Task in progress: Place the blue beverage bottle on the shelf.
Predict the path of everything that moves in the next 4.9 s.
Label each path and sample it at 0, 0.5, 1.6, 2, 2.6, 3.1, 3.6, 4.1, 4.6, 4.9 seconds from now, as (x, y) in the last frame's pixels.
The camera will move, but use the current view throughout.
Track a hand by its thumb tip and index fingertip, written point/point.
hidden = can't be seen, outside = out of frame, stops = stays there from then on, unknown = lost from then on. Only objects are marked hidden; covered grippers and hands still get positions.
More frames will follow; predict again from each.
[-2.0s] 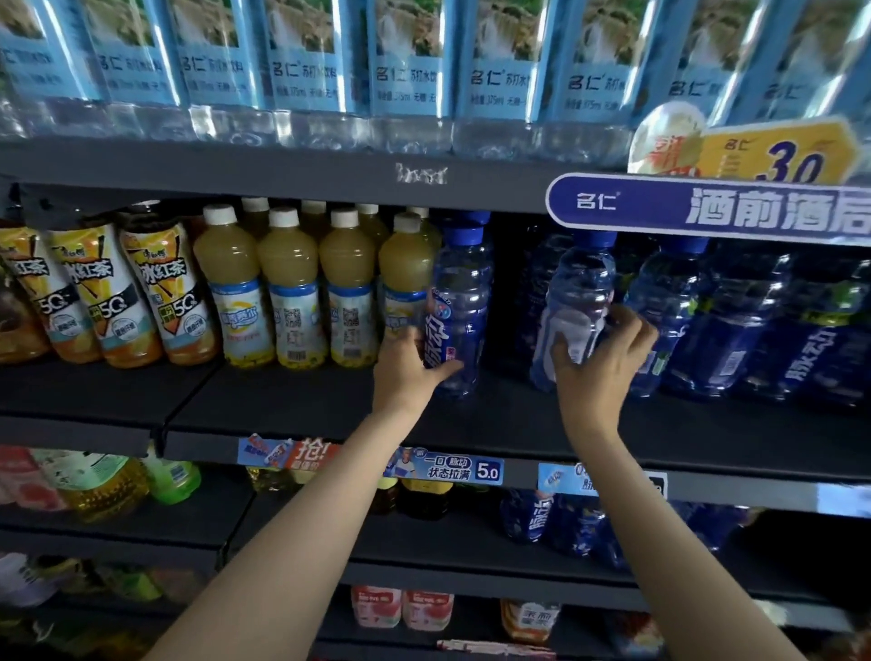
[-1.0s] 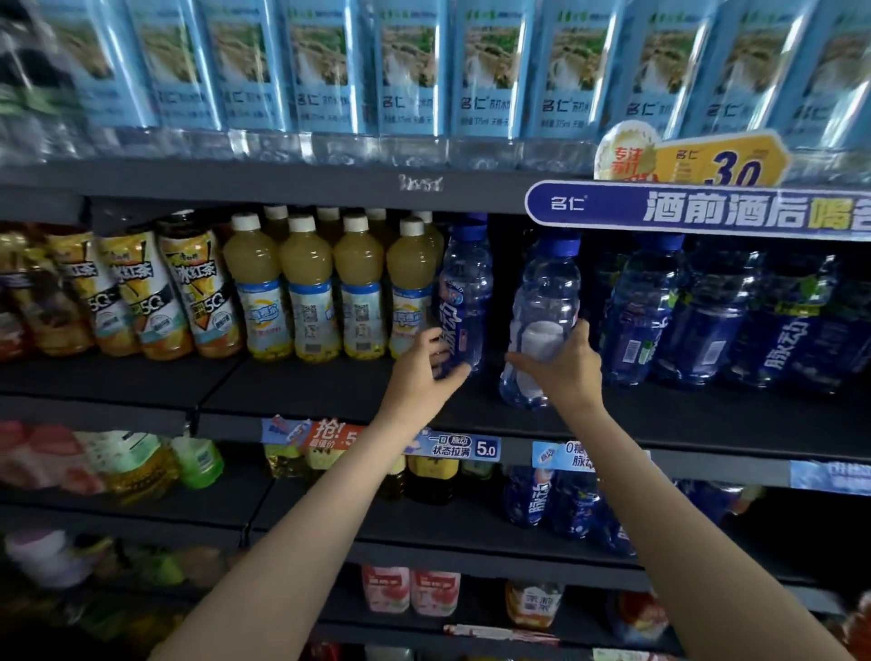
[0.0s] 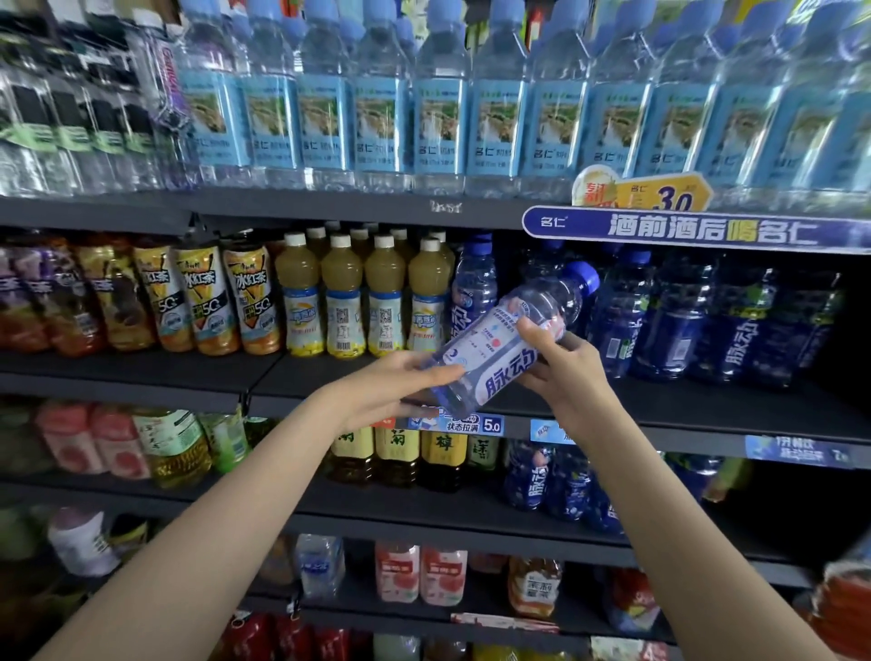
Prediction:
clear blue bottle with white label: (506, 341) (492, 350) (481, 322) (465, 321) (444, 298) (441, 303) stops
blue bottle with lemon label: (542, 266) (542, 266) (542, 266) (542, 266) (542, 289) (539, 307) (543, 331) (508, 366) (470, 349) (505, 355)
left hand: (464, 375)/(463, 365) (448, 396)/(443, 322) (489, 389)/(460, 316) (473, 377)/(446, 328) (445, 342)/(427, 315) (436, 357)/(412, 334) (522, 387)/(522, 379) (481, 403)/(458, 367) (488, 385)/(458, 301) (486, 385)/(479, 351)
right hand: (517, 322)/(518, 324) (503, 318)/(493, 341) (469, 372)/(484, 304) (450, 362)/(467, 308) (516, 309)/(558, 299) (511, 340)/(548, 331) (526, 335)/(533, 322) (508, 349)/(500, 355) (504, 323)/(470, 344) (502, 349)/(515, 334)

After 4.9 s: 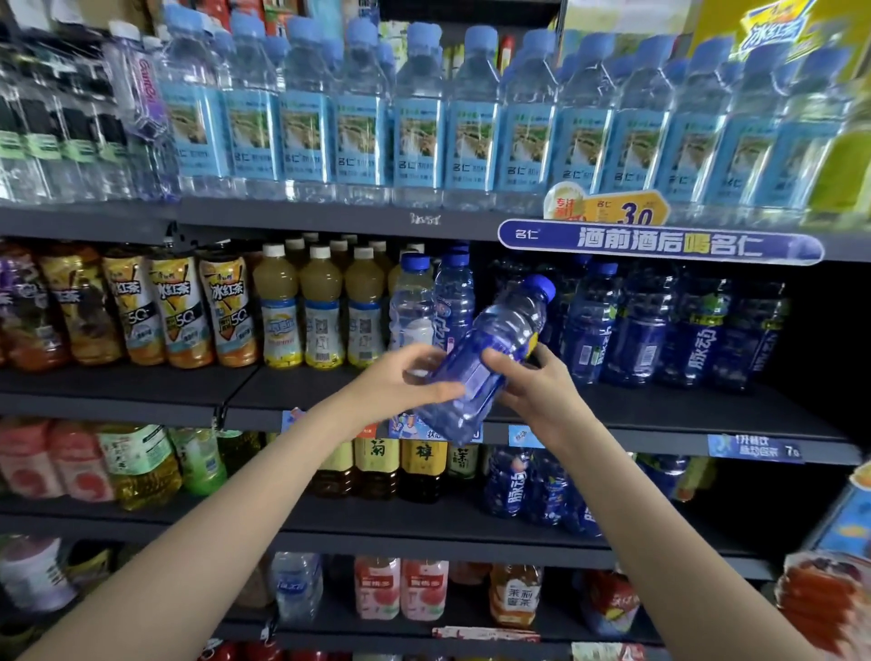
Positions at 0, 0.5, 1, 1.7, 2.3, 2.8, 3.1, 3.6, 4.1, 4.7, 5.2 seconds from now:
clear blue bottle with white label: (412, 307) (412, 307) (431, 300) (420, 301) (415, 306) (408, 320) (408, 320) (408, 320) (408, 320) (412, 294) (412, 296)
blue bottle with lemon label: (485, 358) (503, 339) (465, 326) (457, 322) stops
blue bottle with peach label: (510, 295) (510, 295) (510, 295) (511, 296) (511, 313) (528, 346) (513, 348) (533, 359) (543, 375) (540, 340) (531, 351)
left hand: (467, 389)/(460, 357) (499, 407)/(465, 360) (430, 335)/(402, 302) (421, 301)/(391, 269) (424, 296)/(391, 268) (470, 352)/(467, 349) (520, 383)/(520, 389) (498, 398)/(498, 398) (507, 424)/(492, 355) (450, 336)/(417, 293) (466, 336)/(430, 305)
right hand: (481, 355)/(493, 341) (474, 359)/(504, 314) (446, 326)/(471, 300) (495, 318)/(529, 309) (488, 358)/(522, 351) (515, 345)/(531, 338) (520, 334)/(513, 332) (522, 353)/(521, 350) (531, 366)/(536, 370) (521, 379)/(553, 316) (537, 335)/(541, 342)

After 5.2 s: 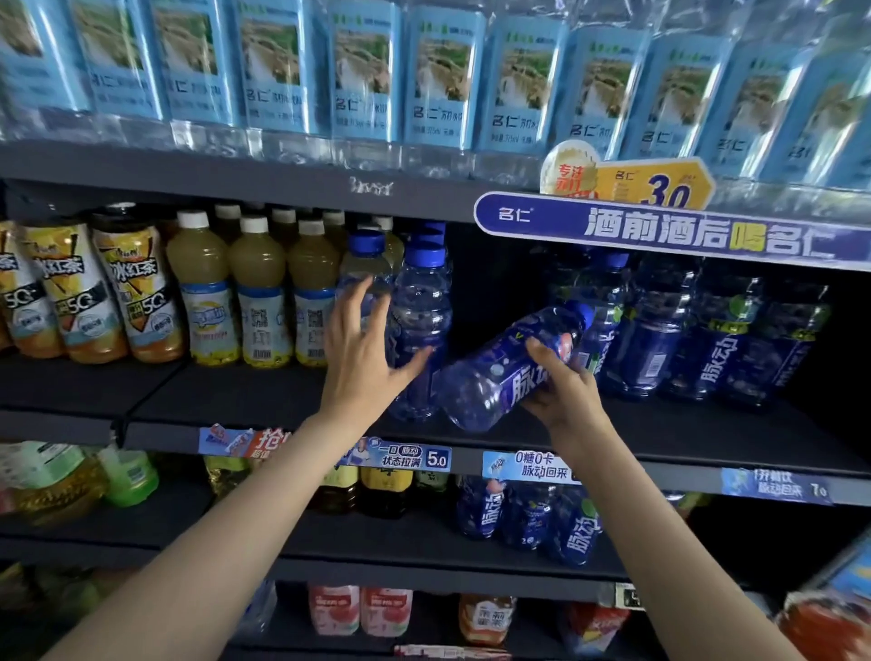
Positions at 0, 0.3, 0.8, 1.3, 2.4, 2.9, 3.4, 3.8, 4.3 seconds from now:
clear blue bottle with white label: (365, 289) (364, 288) (362, 288) (364, 292) (378, 328) (378, 330) (390, 332) (473, 327) (494, 312)
blue bottle with lemon label: (419, 331) (419, 331) (419, 331) (419, 331) (481, 329) (481, 297) (479, 300) hidden hidden
blue bottle with peach label: (514, 365) (516, 358) (521, 342) (500, 319) hidden hidden hidden hidden hidden
blue bottle with lime label: (600, 307) (600, 307) (600, 307) (600, 307) (600, 307) (600, 307) (600, 307) (600, 307) (614, 322)
left hand: (431, 345)/(390, 300) (428, 347)/(388, 306) (426, 346)/(383, 303) (426, 347)/(385, 309) (391, 370)/(359, 339) (389, 379)/(355, 336) (401, 383)/(373, 343) (481, 375)/(444, 347) (491, 354)/(458, 343)
right hand: (523, 346)/(527, 351) (546, 331)/(529, 336) (491, 365)/(557, 312) (489, 368)/(535, 300) (457, 378)/(499, 357) (464, 352)/(500, 341) (495, 360)/(521, 339) (579, 371)/(610, 355) (561, 357)/(608, 332)

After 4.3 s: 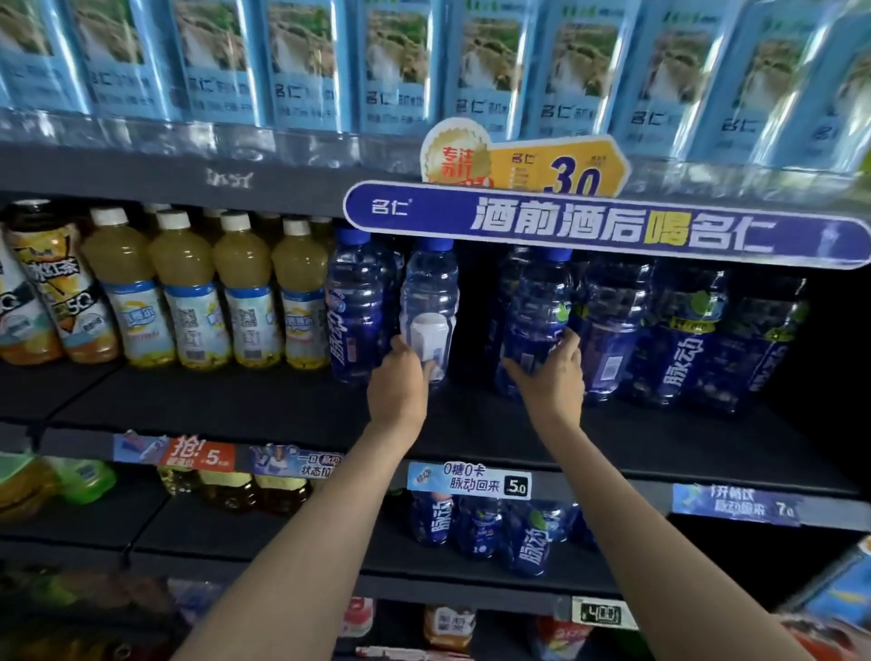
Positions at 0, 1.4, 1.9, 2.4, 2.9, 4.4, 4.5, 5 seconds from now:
clear blue bottle with white label: (430, 311) (347, 383) stops
blue bottle with lime label: (535, 324) (489, 423) (473, 395) (443, 417) (386, 366) (369, 334) stops
blue bottle with lemon label: hidden (497, 329) (497, 329) (497, 329) (497, 329) (457, 424) (443, 430) (441, 483)
left hand: (430, 355)/(398, 343) (436, 463)/(411, 367) (435, 436)/(402, 367) (434, 468)/(415, 388) (418, 420)/(392, 363) (460, 437)/(464, 414) (453, 437)/(449, 414) (417, 425)/(433, 442)
right hand: (507, 358)/(561, 330) (495, 372)/(477, 384) (505, 347)/(502, 349) (424, 447)/(465, 357) (421, 394)/(452, 320) (457, 387)/(484, 347) (465, 362)/(482, 351) (485, 353)/(484, 358)

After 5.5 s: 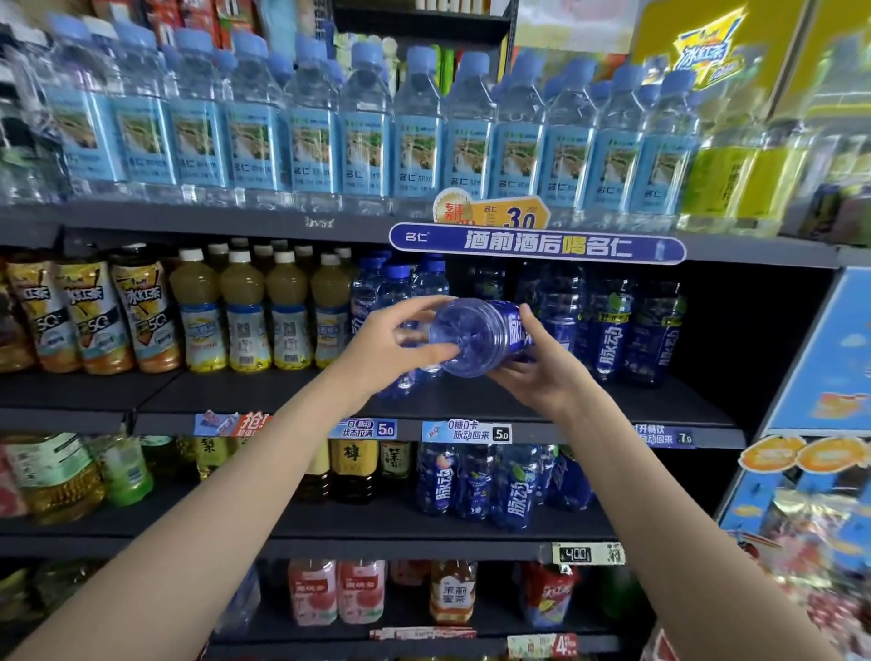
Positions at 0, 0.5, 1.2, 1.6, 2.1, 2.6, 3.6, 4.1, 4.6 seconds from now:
blue bottle with lemon label: (479, 335) (487, 331) (460, 308) (442, 299) stops
blue bottle with lime label: hidden hidden (487, 291) (488, 299) (486, 309) (523, 347) (475, 344) (490, 340) (479, 338)
left hand: (454, 346)/(455, 295) (456, 395)/(456, 368) (446, 295)/(415, 260) (465, 314)/(429, 263) (463, 316)/(430, 264) (480, 377)/(472, 346) (471, 381)/(453, 314) (458, 386)/(451, 343) (451, 392)/(418, 335)
right hand: (508, 307)/(489, 337) (463, 360)/(511, 300) (448, 336)/(467, 309) (468, 330)/(499, 316) (463, 353)/(493, 342) (500, 357)/(526, 358) (496, 321)/(485, 341) (478, 340)/(499, 328) (453, 361)/(470, 333)

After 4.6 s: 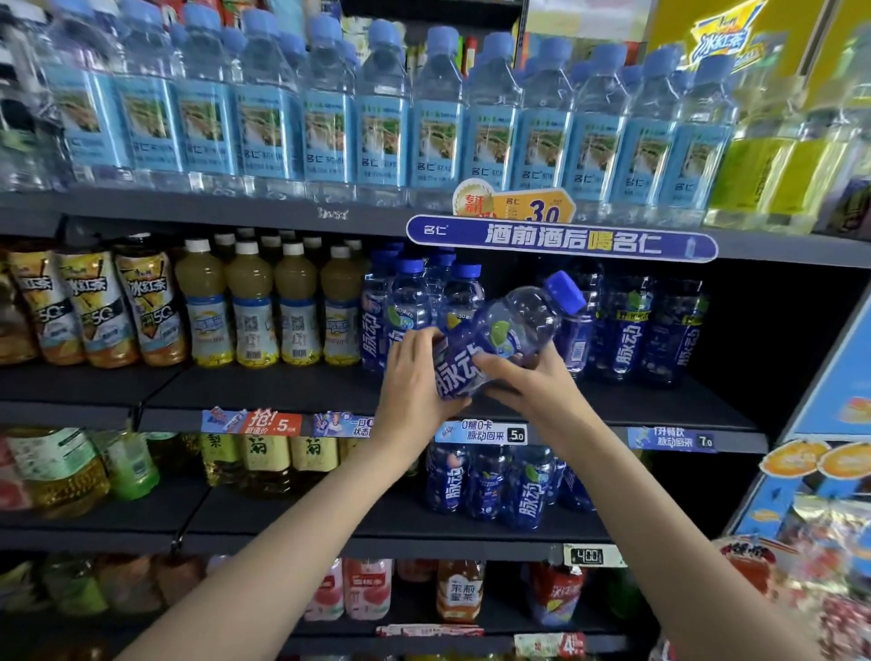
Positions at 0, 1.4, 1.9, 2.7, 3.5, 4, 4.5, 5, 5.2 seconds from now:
clear blue bottle with white label: (438, 284) (438, 284) (438, 284) (438, 284) (445, 304) (443, 308) (444, 305) (439, 314) (439, 314)
blue bottle with lime label: (407, 307) (407, 327) (407, 325) (408, 324) (481, 317) (482, 314) stops
blue bottle with lemon label: (461, 297) (461, 297) (461, 297) (481, 296) hidden hidden hidden hidden hidden
blue bottle with lime label: (501, 338) (507, 323) (486, 295) hidden hidden hidden hidden hidden hidden
large blue bottle with peach label: (577, 334) (577, 334) (577, 334) (577, 334) (577, 334) (577, 334) (573, 317) (532, 333) (532, 335)
left hand: (468, 393)/(434, 333) (421, 352)/(386, 328) (422, 354)/(387, 323) (415, 369)/(392, 327) (444, 350)/(432, 313) (432, 338)/(413, 303) (446, 357)/(446, 322) (509, 373)/(490, 334) (508, 392)/(495, 346)
right hand: (473, 362)/(490, 332) (492, 365)/(519, 364) (481, 321)/(485, 326) (473, 344)/(503, 328) (471, 349)/(496, 327) (471, 343)/(495, 323) (544, 334)/(598, 313) (532, 366)/(552, 329) (516, 361)/(548, 321)

